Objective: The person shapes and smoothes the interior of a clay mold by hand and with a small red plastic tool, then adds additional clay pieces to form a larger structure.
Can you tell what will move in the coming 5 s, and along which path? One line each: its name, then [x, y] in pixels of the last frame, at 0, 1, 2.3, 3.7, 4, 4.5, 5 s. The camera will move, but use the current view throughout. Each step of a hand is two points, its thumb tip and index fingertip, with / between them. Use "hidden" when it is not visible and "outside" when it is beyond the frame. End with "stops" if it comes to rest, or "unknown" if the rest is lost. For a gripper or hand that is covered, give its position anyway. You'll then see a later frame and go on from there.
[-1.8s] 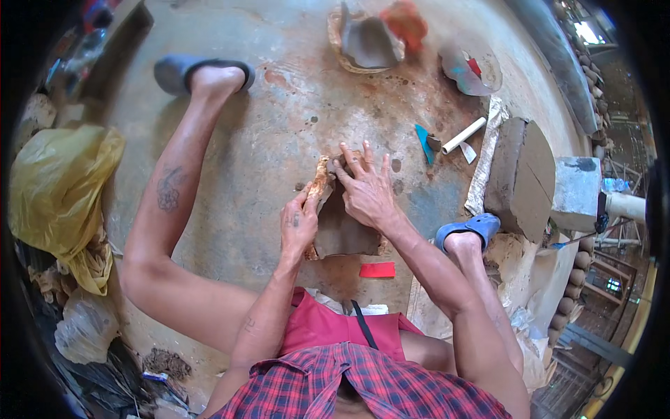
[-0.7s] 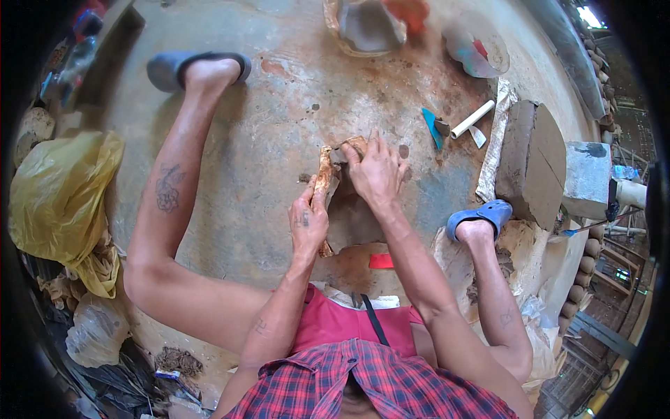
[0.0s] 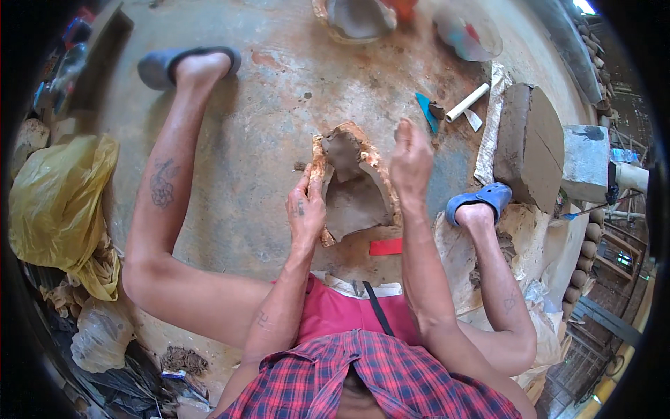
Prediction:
red plastic scraper: [385, 247] [375, 123] [357, 136] [346, 160] [341, 157] [410, 209] [410, 209]
clay lump / coil: [437, 111] [437, 111] [437, 111] [437, 111] [437, 111] [437, 111] [455, 109]
left hand: [315, 175]/[307, 166] [369, 165]/[318, 110] [341, 159]/[325, 135] [335, 158]/[328, 138] [317, 149]/[307, 134] [283, 201]/[274, 187] [252, 174]/[266, 176]
right hand: [403, 121]/[400, 128] [378, 127]/[371, 113] [367, 140]/[365, 133] [351, 166]/[348, 164] [349, 159]/[350, 153] [426, 167]/[432, 155] [451, 110]/[456, 98]

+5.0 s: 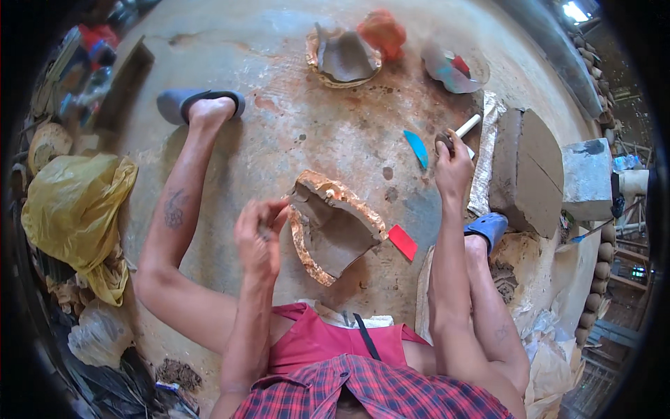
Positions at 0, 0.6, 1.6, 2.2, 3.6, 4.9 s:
clay-lined mold half with narrow neck: [335, 227] [335, 227] [326, 236] [318, 239] [326, 238] [326, 238]
clay lump / coil: [444, 141] [381, 222] hidden [421, 189] [450, 178] [444, 170]
left hand: [251, 202]/[264, 205] [353, 187]/[361, 146] [301, 195]/[297, 191] [291, 186]/[291, 185] [298, 183]/[298, 182] [298, 183]/[297, 182]
right hand: [441, 143]/[446, 131] [391, 251]/[401, 187] [449, 153]/[479, 155] [418, 181]/[449, 176] [467, 156]/[491, 154] [456, 152]/[481, 148]

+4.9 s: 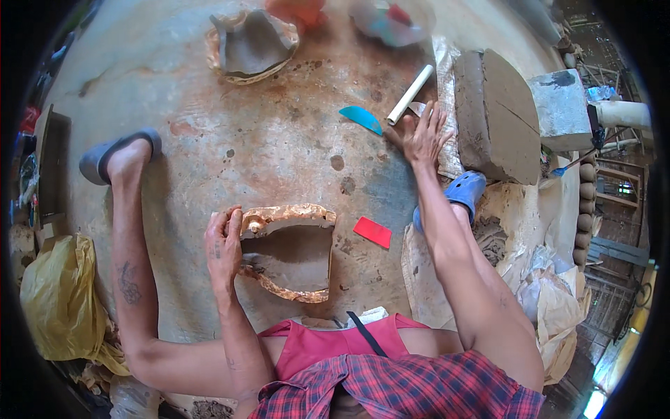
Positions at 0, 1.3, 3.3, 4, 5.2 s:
clay lump / coil: [396, 137] [367, 182] [267, 237] [270, 246] [328, 254]
left hand: [236, 213]/[236, 208] [216, 232]/[224, 223] [255, 232]/[256, 216] [261, 221]/[259, 216] [262, 224]/[259, 218]
right hand: [405, 116]/[434, 104] [382, 185]/[386, 170] [270, 235]/[283, 218] [278, 256]/[286, 235] [320, 203]/[328, 196]

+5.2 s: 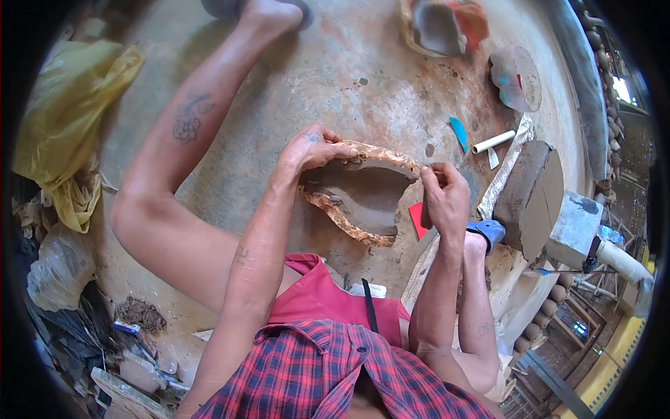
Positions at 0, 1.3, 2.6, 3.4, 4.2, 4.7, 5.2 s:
clay-lined mold half with narrow neck: [358, 193] [355, 191] [350, 190] [346, 52] stops
mold half with wide clay slab: [433, 27] [433, 27] [433, 27] [439, 31] [421, 165] [405, 175] [400, 174]
clay lump / coil: [427, 207] [451, 203] [455, 185] stops
left hand: [351, 154]/[342, 148] [343, 144]/[339, 143] [334, 203]/[332, 198] [412, 1]/outside [393, 175]/[391, 139] [384, 163]/[406, 132] [391, 152]/[394, 125]
right hand: [424, 169]/[426, 169] [461, 178]/[459, 179] [407, 157]/[400, 159] [456, 42]/[478, 49] [422, 190]/[448, 181] [414, 196]/[436, 169] [448, 164]/[460, 138]

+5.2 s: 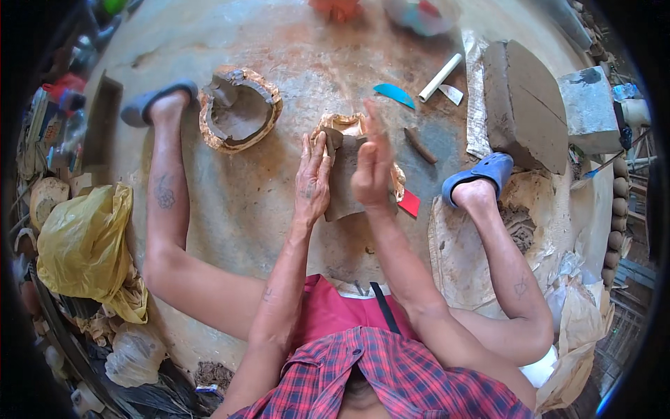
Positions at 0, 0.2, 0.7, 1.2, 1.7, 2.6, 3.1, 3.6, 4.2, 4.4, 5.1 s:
mold half with wide clay slab: [348, 171] [357, 168] [363, 162] [363, 165] [357, 167] [358, 164] [360, 168] [366, 167] [364, 159] [365, 161] [342, 183]
left hand: [328, 158]/[321, 133] [326, 160]/[320, 138] [328, 157]/[313, 135] [340, 156]/[324, 139] [321, 164]/[307, 153] [316, 167]/[313, 156] [323, 164]/[316, 153] [329, 166]/[323, 157] [328, 162]/[320, 155] [327, 158]/[321, 148] [302, 160]/[302, 153]
right hand: [359, 140]/[366, 106] [346, 145]/[347, 114] [347, 145]/[346, 108] [386, 150]/[373, 150] [375, 146]/[365, 174] [360, 157]/[351, 181] [360, 98]/[377, 68] [359, 105]/[377, 71] [356, 141]/[353, 104] [355, 134]/[355, 106] [415, 203]/[418, 192]

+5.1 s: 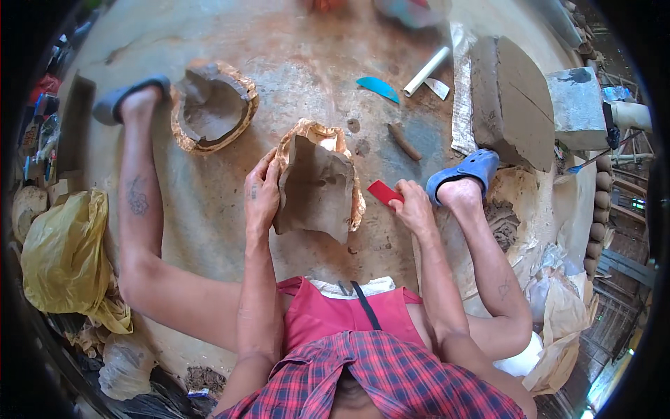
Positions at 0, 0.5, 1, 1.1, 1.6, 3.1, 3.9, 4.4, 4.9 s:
red plastic scraper: [384, 194] [336, 142] [314, 146] [316, 146] [292, 184] [451, 201] [412, 182] [367, 158] [350, 168]
flat clay offcut: hidden hidden hidden hidden [286, 145] [429, 189] [400, 190] stops
left hand: [275, 160]/[275, 151] [288, 161]/[277, 142] [299, 159]/[286, 150] [301, 160]/[290, 150] [289, 157]/[285, 149] [419, 210]/[416, 194] [283, 213]/[288, 209] [326, 165]/[317, 142] [337, 156]/[334, 138]
right hand: [394, 199]/[397, 187] [341, 148]/[337, 141] [319, 154]/[318, 151] [321, 153]/[318, 151] [303, 182]/[299, 177] [446, 197]/[440, 191] [408, 179]/[404, 176] [369, 156]/[365, 153] [350, 166]/[349, 160]

